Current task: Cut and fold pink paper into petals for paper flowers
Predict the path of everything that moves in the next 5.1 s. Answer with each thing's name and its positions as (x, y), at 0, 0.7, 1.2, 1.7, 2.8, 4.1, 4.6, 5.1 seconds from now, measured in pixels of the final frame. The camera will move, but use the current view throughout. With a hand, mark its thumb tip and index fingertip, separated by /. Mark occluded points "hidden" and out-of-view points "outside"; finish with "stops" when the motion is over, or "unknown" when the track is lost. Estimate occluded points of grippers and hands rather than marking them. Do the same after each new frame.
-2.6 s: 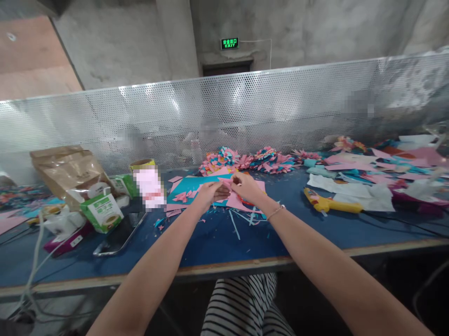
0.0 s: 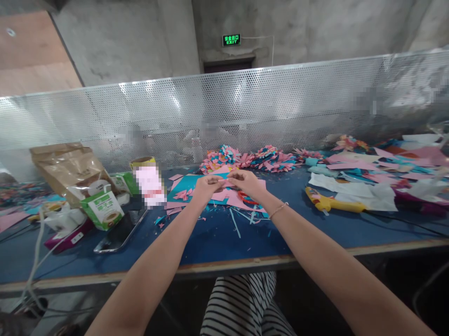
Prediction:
small pink paper piece: (227, 183) (228, 182) (228, 182) (227, 184) (219, 180) (213, 175) (212, 176) (216, 179)
red-handled scissors: (246, 198) (246, 198) (246, 198) (246, 198) hidden (235, 185) (235, 185) (240, 183)
left hand: (227, 182)/(224, 180) (226, 181)/(224, 183) (226, 181)/(223, 183) (225, 181)/(224, 185) (222, 185)/(218, 180) (216, 172)/(218, 178) (216, 172)/(218, 178) unknown

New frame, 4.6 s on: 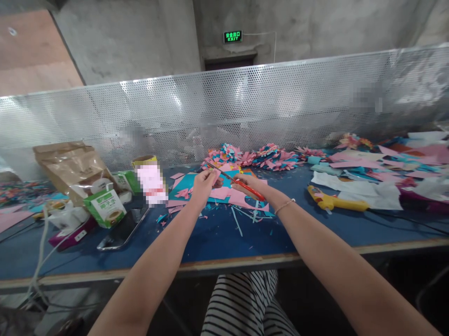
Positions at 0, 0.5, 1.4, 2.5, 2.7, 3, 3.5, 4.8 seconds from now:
small pink paper piece: (214, 175) (218, 177) (225, 182) (227, 179) (228, 181) (228, 180) (228, 181) (229, 184)
red-handled scissors: (236, 183) (242, 181) hidden (250, 197) stops
right hand: (232, 187)/(232, 185) (244, 186)/(246, 181) (228, 181)/(231, 185) (233, 180)/(236, 177) (235, 179)/(234, 175) (235, 175)/(233, 176) (232, 177)/(232, 177) (231, 180)/(232, 184)

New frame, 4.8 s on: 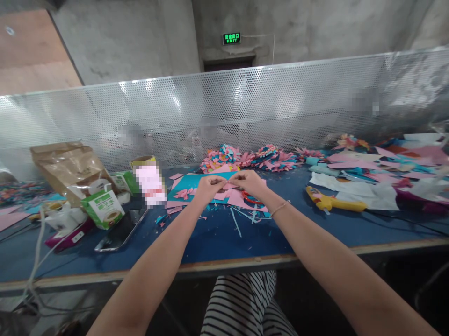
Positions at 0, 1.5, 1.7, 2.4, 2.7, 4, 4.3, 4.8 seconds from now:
small pink paper piece: (228, 185) (226, 180) (228, 180) (227, 180) (226, 181) (226, 172) (227, 175) (230, 177)
right hand: (230, 181)/(231, 185) (229, 181)/(231, 185) (228, 180)/(232, 185) (231, 181)/(234, 180) (234, 182)/(231, 180) (233, 177)/(228, 177) (236, 179)/(230, 173) (234, 176)/(232, 168)

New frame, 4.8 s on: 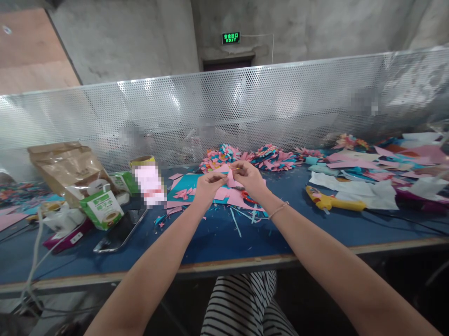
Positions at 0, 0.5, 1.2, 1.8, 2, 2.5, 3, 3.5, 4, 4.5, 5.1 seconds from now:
right hand: (234, 176)/(232, 167) (231, 176)/(230, 168) (231, 176)/(229, 169) (230, 176)/(228, 171) (230, 175)/(228, 171) (231, 178)/(228, 172) (230, 177)/(229, 173) (230, 177)/(229, 172) (228, 177)/(226, 177) (232, 172)/(231, 173) (233, 170)/(232, 171)

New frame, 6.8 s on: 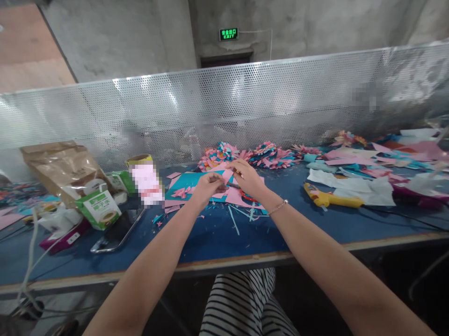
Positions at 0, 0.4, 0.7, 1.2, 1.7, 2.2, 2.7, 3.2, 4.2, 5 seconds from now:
left hand: (227, 180)/(223, 180) (228, 177)/(228, 176) (226, 176)/(227, 171) (224, 175)/(225, 172) (222, 174)/(224, 171) (226, 177)/(225, 176) (227, 178)/(224, 178) (221, 176)/(220, 176) (221, 176)/(220, 176) (223, 176)/(223, 181)
right hand: (234, 172)/(223, 169) (235, 175)/(228, 175) (230, 175)/(225, 176) (232, 177)/(229, 173) (227, 175)/(225, 170) (226, 174)/(226, 177) (226, 176)/(228, 178) (228, 176)/(224, 174) (228, 178)/(222, 181) (226, 176)/(226, 179)

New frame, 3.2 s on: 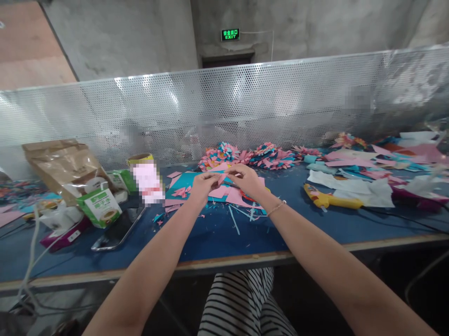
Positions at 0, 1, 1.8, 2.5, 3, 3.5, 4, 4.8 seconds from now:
left hand: (222, 176)/(221, 176) (221, 176)/(221, 176) (224, 176)/(223, 181) (222, 177)/(223, 185) (225, 176)/(224, 183) (225, 185)/(225, 186) (226, 179)/(224, 182) (228, 183)/(226, 184)

